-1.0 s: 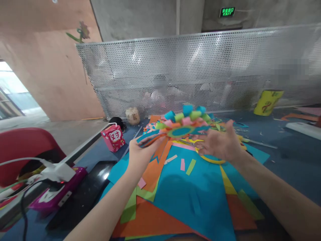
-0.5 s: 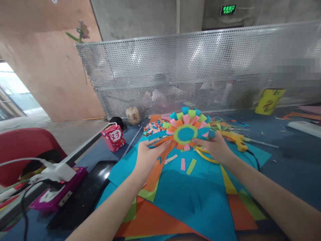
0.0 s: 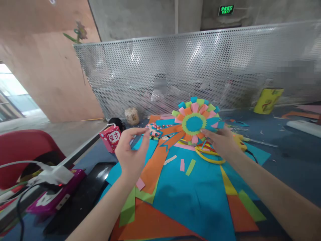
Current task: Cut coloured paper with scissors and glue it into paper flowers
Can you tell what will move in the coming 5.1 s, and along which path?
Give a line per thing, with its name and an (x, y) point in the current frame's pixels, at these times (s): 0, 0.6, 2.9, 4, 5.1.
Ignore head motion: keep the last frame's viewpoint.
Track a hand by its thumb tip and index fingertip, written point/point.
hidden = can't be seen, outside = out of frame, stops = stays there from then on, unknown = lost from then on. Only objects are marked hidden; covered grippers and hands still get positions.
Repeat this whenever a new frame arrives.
multicoloured paper rosette: (194, 124) (195, 129) (210, 143) (183, 136) (181, 139)
left hand: (151, 133)/(149, 129) (170, 144)/(160, 122) (173, 156)/(173, 128) (161, 137)/(158, 129) (158, 143)/(162, 129)
right hand: (201, 130)/(203, 126) (199, 135)/(199, 131) (203, 144)/(204, 140) (190, 142)/(202, 147) (190, 145)/(196, 146)

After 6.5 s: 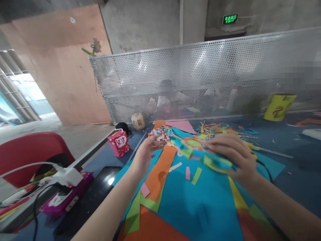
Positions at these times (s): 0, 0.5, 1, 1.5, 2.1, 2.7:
multicoloured paper rosette: (197, 149) (183, 161) (182, 162) (182, 162) (190, 142) (188, 145)
left hand: (158, 138)/(162, 136) (171, 151)/(167, 142) (172, 151)/(169, 144) (171, 149)/(169, 143) (161, 140)/(167, 141) (170, 148)/(168, 144)
right hand: (208, 152)/(205, 151) (198, 172)/(196, 171) (197, 174)/(195, 172) (197, 175)/(195, 173) (199, 144)/(213, 152) (196, 149)/(202, 153)

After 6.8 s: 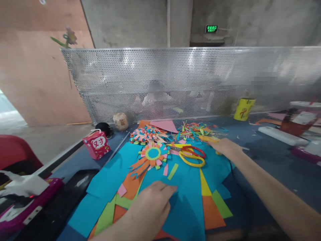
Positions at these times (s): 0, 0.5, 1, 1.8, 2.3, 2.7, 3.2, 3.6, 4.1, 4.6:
yellow hot glue gun: (212, 141) (214, 133) (217, 125) (209, 129) (211, 128) (212, 128) (213, 128) (214, 125) (206, 130) (220, 125)
left hand: (165, 199)/(179, 190) (165, 158)/(167, 158) (165, 163)/(168, 163) (196, 130)/(190, 128) (201, 126)/(197, 125) (190, 120)/(190, 122) (188, 128)/(185, 126) (183, 141)/(180, 135) (189, 126)/(190, 124) (191, 128)/(192, 123)
right hand: (207, 140)/(218, 145) (210, 136)/(215, 140) (213, 133)/(218, 132) (208, 135)/(212, 135) (210, 133)/(214, 135) (212, 132)/(216, 135) (213, 133)/(217, 135) (214, 132)/(216, 131) (208, 136)/(210, 136) (220, 130)/(221, 131)

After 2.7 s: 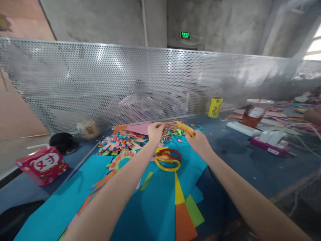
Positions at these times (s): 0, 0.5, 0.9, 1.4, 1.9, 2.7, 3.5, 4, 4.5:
yellow hot glue gun: (187, 129) (187, 129) (186, 127) (180, 132) (192, 125) (184, 129) (178, 133) (171, 136) (170, 138)
green paper strip: (146, 181) (146, 181) (146, 181) (146, 181) (146, 181) (146, 181) (146, 181) (145, 208) (142, 227)
left hand: (165, 123)/(166, 125) (164, 131)/(162, 129) (157, 147)/(155, 140) (161, 130)/(163, 128) (167, 131)/(168, 126) (157, 201)/(158, 172) (132, 215)/(134, 179) outside/(141, 229) outside
right hand: (186, 134)/(190, 136) (187, 134)/(192, 135) (187, 133)/(189, 133) (182, 138)/(184, 138) (192, 131)/(194, 132) (186, 137)/(188, 131) (180, 143)/(183, 134) (176, 149)/(178, 136) (175, 151)/(176, 137)

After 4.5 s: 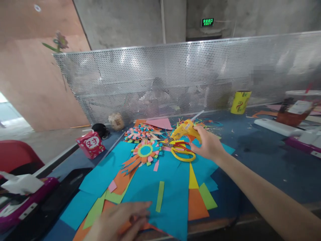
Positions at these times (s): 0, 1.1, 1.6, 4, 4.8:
yellow hot glue gun: (186, 130) (176, 138) (175, 140) hidden (220, 147)
blue paper loop petal: hidden hidden hidden (138, 143) (158, 132)
left hand: (142, 217)/(151, 204) (152, 164)/(151, 164) (151, 163)/(150, 163) (136, 148)/(136, 147) (138, 150)/(135, 145)
right hand: (191, 142)/(192, 129) (189, 145)/(185, 139) (188, 146)/(184, 141) (191, 137)/(196, 139) (157, 136)/(158, 139)

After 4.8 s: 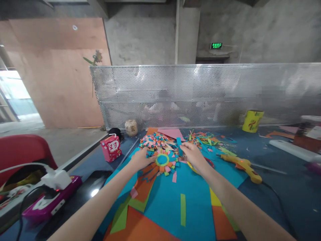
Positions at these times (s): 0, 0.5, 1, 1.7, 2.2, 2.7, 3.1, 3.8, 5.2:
multicoloured paper rosette: (162, 160) (163, 159) (166, 152) (164, 146) (152, 138) (158, 142) (159, 142) (159, 142) (162, 145)
blue paper loop petal: (179, 142) (179, 146) (185, 139) (184, 138) (186, 136) (174, 151) (175, 150) (176, 150) (176, 153)
left hand: (157, 158)/(152, 152) (157, 151)/(154, 146) (155, 152)/(155, 151) (155, 151)/(155, 147) (151, 143)/(146, 138) (155, 146)/(150, 140) (155, 146)/(151, 140) (156, 146)/(151, 140) (158, 149)/(152, 142)
right hand: (179, 146)/(179, 149) (178, 150)/(179, 152) (185, 141)/(186, 143) (184, 143)/(186, 143) (186, 140)/(186, 145) (175, 152)/(174, 154) (176, 152)/(174, 151) (176, 152)/(175, 150) (175, 154)/(174, 153)

